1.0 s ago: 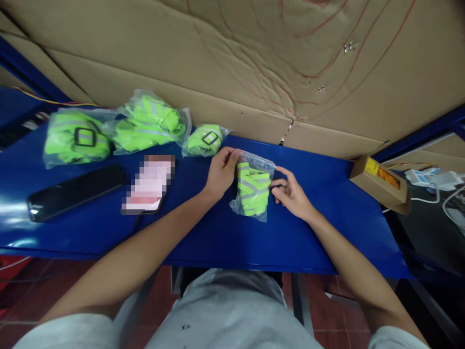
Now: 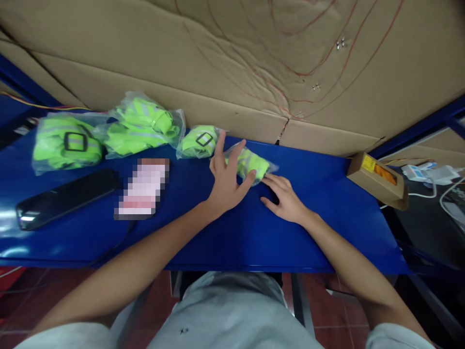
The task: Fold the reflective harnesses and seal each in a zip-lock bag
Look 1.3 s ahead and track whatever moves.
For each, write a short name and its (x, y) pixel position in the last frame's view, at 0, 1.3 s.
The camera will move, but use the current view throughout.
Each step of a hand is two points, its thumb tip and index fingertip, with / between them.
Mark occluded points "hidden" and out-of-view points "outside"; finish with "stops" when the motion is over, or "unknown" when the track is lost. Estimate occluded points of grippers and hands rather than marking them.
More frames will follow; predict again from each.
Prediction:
zip-lock bag with folded neon reflective harness: (251, 164) (242, 156)
left hand: (258, 173)/(245, 143) (269, 225)/(286, 200)

